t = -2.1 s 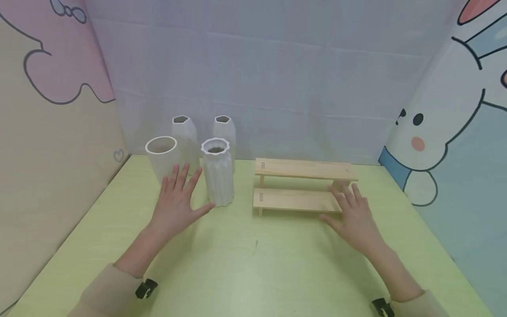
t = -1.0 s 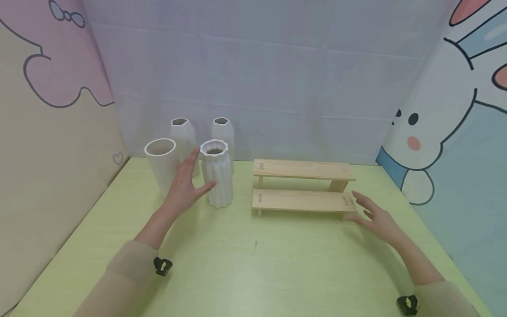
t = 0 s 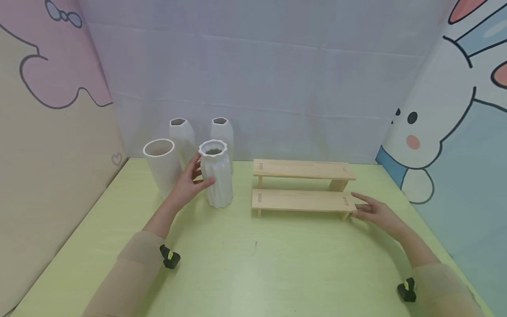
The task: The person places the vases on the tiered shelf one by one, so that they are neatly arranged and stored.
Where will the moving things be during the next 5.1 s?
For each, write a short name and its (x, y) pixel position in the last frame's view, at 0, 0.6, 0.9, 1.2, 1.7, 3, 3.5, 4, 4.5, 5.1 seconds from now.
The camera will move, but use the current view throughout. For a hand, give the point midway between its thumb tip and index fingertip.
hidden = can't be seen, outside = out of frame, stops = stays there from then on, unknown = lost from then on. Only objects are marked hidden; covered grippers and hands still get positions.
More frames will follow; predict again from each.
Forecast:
white ribbed vase with scalloped rim: (217, 174) (217, 174) (217, 174) (217, 174) (217, 175) (223, 164) (233, 156) (251, 150) (273, 148) (302, 151)
left hand: (206, 164) (210, 165) (211, 164) (212, 165) (212, 166) (218, 151) (229, 144) (246, 139) (269, 137) (299, 140)

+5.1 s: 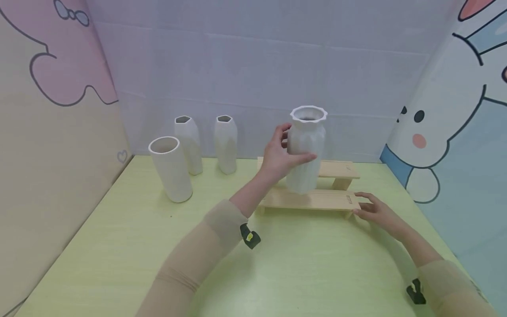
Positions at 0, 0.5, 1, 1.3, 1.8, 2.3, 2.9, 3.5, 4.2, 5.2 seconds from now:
white ribbed vase with scalloped rim: (306, 150) (327, 158) (338, 168) (344, 171) (348, 172) stops
left hand: (303, 140) (325, 146) (338, 157) (342, 160) (347, 161) (349, 161) (350, 165) (349, 163) (326, 158) (259, 168)

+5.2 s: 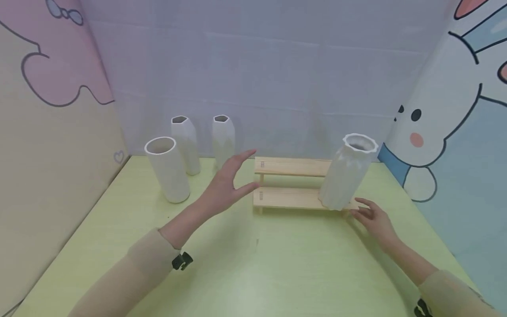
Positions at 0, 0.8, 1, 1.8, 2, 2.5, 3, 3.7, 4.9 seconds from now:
white cylindrical vase: (168, 170) (168, 170) (168, 170) (168, 170) (168, 170) (168, 170) (169, 170) (169, 170) (179, 163)
left hand: (256, 168) (193, 171) (178, 169) (149, 159) (148, 156) (150, 154) (156, 156) (158, 158) (169, 148)

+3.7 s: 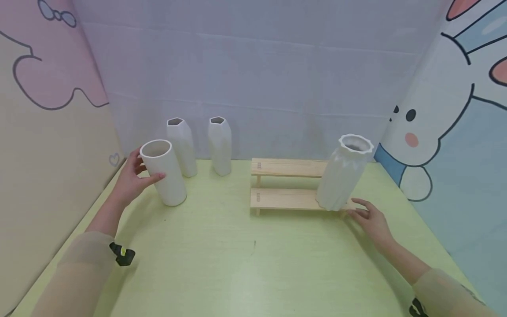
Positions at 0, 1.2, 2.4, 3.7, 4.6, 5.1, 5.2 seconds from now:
white cylindrical vase: (164, 173) (174, 166) (209, 161) (270, 164) (280, 170) stops
left hand: (153, 160) (164, 150) (199, 146) (264, 148) (277, 155) stops

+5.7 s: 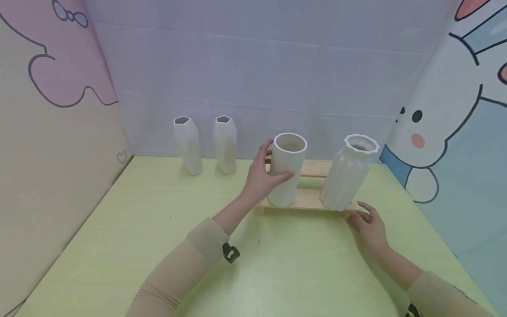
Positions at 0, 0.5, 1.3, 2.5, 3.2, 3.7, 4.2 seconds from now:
left hand: (283, 155) (277, 152) (253, 142) (224, 125) stops

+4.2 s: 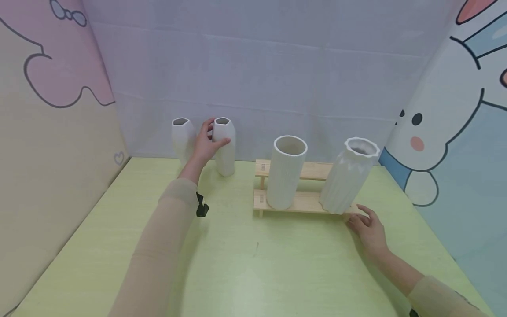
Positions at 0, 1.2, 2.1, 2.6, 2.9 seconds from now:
left hand: (220, 128) (227, 135) (225, 140) (222, 133) (225, 125)

